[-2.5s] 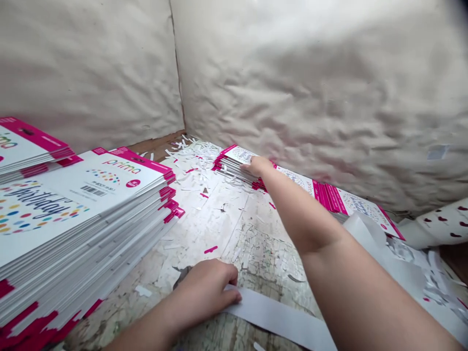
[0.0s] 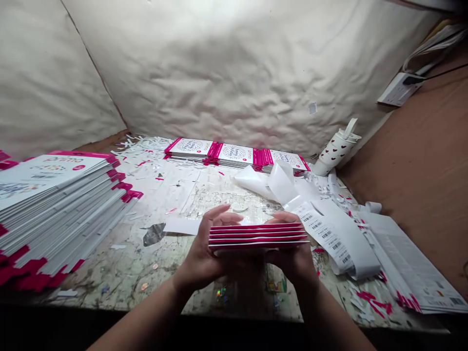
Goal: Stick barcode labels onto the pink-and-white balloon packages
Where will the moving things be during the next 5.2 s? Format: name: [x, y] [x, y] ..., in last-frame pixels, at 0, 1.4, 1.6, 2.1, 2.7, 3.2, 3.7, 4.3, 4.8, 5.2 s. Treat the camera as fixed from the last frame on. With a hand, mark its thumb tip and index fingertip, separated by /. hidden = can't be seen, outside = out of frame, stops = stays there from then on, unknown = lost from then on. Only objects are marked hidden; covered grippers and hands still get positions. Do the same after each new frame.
bundle of pink-and-white balloon packages: [257, 237] [232, 236] stops
long backing strip of barcode labels: [314, 219] [314, 219] [311, 213] [318, 211] [323, 216] [319, 206] [307, 216] stops
white paper band: [194, 227] [194, 227] [194, 227] [194, 227] [194, 227] [194, 227] [234, 227] [233, 221] [230, 222] [231, 224]
barcode label: hidden hidden hidden [312, 199] [325, 206] [345, 205] [264, 198] [270, 187] [230, 204] [232, 208]
left hand: [246, 261]/[232, 210] [188, 249]/[191, 232] [202, 230]/[206, 221] [308, 192]/[311, 193] [327, 198]/[326, 197] [315, 179]/[316, 189] [192, 234]/[194, 222] [209, 224]/[199, 231] [233, 225]/[229, 227] [235, 227]/[233, 229]
right hand: [261, 254]/[277, 218] [249, 218]/[253, 215] [304, 199]/[310, 198] [323, 204]/[325, 195] [331, 214]/[337, 216] [336, 229]/[342, 221] [271, 230]/[265, 199] [268, 217]/[272, 186] [241, 244]/[239, 209] [242, 247]/[241, 215]

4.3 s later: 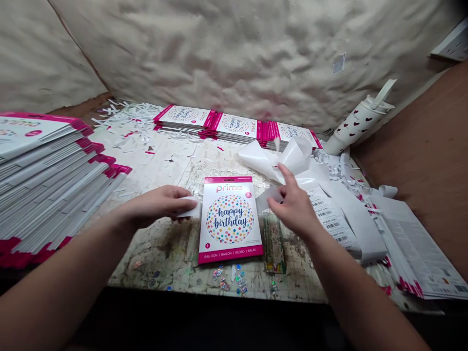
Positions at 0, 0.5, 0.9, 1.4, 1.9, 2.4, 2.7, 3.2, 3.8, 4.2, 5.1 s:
bundle of pink-and-white balloon packages: [230, 218] [230, 218] [230, 218] [230, 218] [230, 218] [230, 218] [230, 218] [230, 218] [232, 219] [241, 210] hidden
white paper band: [230, 205] [225, 205] [227, 207] [229, 209] [229, 211] [231, 210] [229, 211] [230, 211] [230, 210] [242, 201] hidden
barcode label: [275, 167] [227, 184] [229, 189] [223, 193] [223, 195] [238, 183] [234, 208] [237, 209] [237, 207] [247, 200] hidden
left hand: [202, 207]/[191, 214] [230, 207]/[225, 209] [232, 210]/[230, 211] [239, 206]/[235, 214] [234, 210]/[234, 217] [241, 241]/[239, 216] [241, 239]/[240, 215] [242, 243]/[245, 219] [216, 221]/[206, 204] [217, 210]/[213, 179] unknown
right hand: [270, 200]/[277, 166] [238, 227]/[238, 191] [240, 231]/[239, 197] [239, 232]/[235, 200] [239, 233]/[235, 203] [246, 220]/[249, 193] [240, 205]/[245, 204] [246, 207]/[251, 196] [251, 222]/[256, 206] [258, 212]/[253, 207] [245, 195]/[240, 195]

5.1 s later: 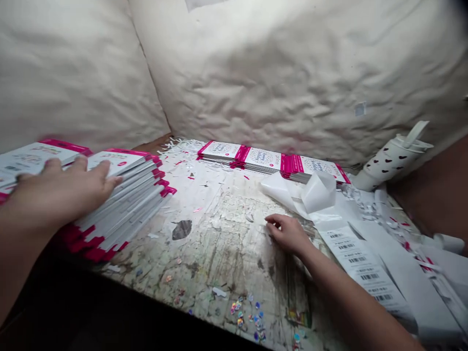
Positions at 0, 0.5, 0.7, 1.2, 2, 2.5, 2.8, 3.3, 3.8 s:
long backing strip of barcode labels: [338, 234] [338, 234] [341, 228] [316, 239] [328, 244] [328, 244] [333, 241] [326, 235] [326, 235]
white paper band: hidden hidden hidden hidden hidden [455, 232] outside [346, 157] [269, 222]
white paper band: hidden hidden hidden hidden hidden [448, 232] outside [337, 165] [265, 201]
right hand: [269, 224]/[265, 222] [346, 197]/[351, 194] [328, 208]/[335, 195] [333, 202]/[332, 199] [408, 214]/[411, 213] [440, 217]/[442, 214] outside [379, 168]/[382, 161] [303, 214]/[288, 203]

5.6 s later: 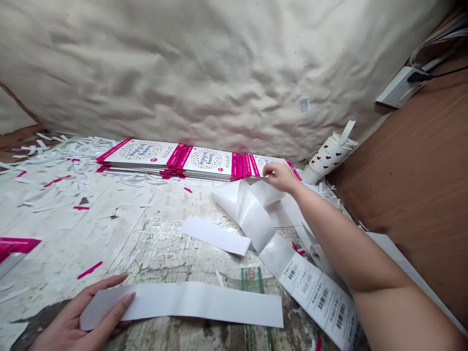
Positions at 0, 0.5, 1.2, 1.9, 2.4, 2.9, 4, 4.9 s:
bundle of pink-and-white balloon packages: [269, 166] [270, 163] [219, 331] outside [349, 317] [194, 332] [196, 326] [196, 326]
long backing strip of barcode labels: [285, 263] [285, 263] [285, 263] [285, 263] [285, 263] [285, 263] [295, 254] [309, 255]
barcode label: hidden hidden hidden hidden hidden hidden [298, 266] [338, 264]
right hand: [269, 182]/[259, 178] [268, 173]/[264, 163] [274, 334]/outside outside [357, 332]/[351, 308] [206, 309]/[212, 285] [307, 269]/[310, 249] [348, 281]/[346, 265]

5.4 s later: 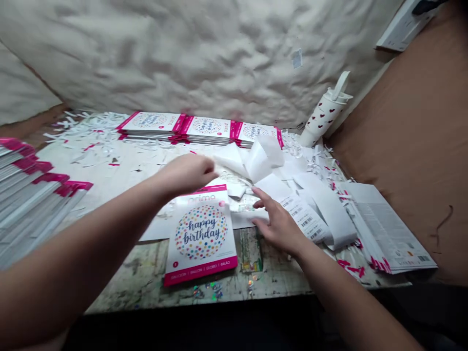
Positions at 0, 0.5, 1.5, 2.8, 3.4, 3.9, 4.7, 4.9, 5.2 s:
bundle of pink-and-white balloon packages: [201, 232] [201, 232] [201, 232] [201, 232] [201, 232] [201, 232] [203, 211] [49, 163] hidden
white paper band: [201, 223] [196, 226] [195, 223] [199, 224] [197, 222] [196, 224] [201, 208] [81, 162] outside
barcode label: [250, 185] [247, 179] [200, 208] [199, 209] [205, 220] [205, 221] [196, 210] hidden hidden
left hand: [222, 181]/[211, 186] [143, 234]/[130, 244] [202, 225]/[196, 227] [194, 242]/[203, 225] [217, 262]/[209, 234] [218, 264]/[217, 238] [186, 233]/[170, 192] [83, 219]/[104, 161] outside
right hand: [258, 221]/[256, 187] [255, 216]/[253, 184] [219, 243]/[206, 212] [220, 245]/[207, 217] [207, 218]/[220, 216] [209, 226]/[209, 211] [212, 215]/[214, 204] [187, 213]/[190, 180] [194, 232]/[189, 219]

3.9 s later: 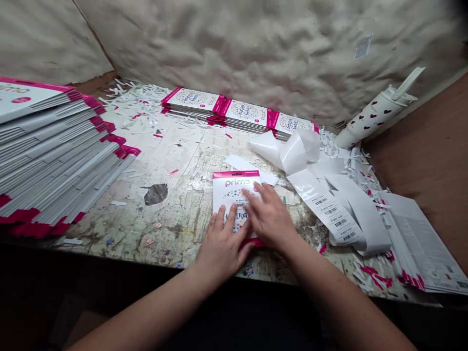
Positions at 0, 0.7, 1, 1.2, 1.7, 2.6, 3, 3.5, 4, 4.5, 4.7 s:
bundle of pink-and-white balloon packages: [238, 208] [255, 189] [179, 111] hidden outside stops
white paper band: [234, 202] [254, 186] [186, 118] outside hidden hidden hidden hidden hidden hidden hidden
white paper band: [250, 169] [250, 169] [250, 169] [250, 169] [246, 168] [253, 218] [254, 219] [255, 219] [282, 169] [258, 183] [228, 150]
creased white paper band: hidden hidden hidden hidden hidden [241, 176] [256, 177] [257, 175] [221, 135] stops
barcode label: [242, 201] [248, 187] hidden hidden hidden hidden hidden hidden hidden hidden hidden
left hand: [250, 243]/[249, 219] [241, 207]/[227, 166] [184, 172]/[203, 121] outside unknown
right hand: [247, 206]/[245, 192] [268, 194]/[262, 185] [265, 185]/[255, 156] [249, 207]/[239, 195] [267, 175]/[266, 174] [257, 194]/[259, 201] [256, 187]/[264, 182] [257, 182]/[257, 181] [296, 155]/[298, 147] [259, 172]/[262, 163] [265, 205]/[256, 197]

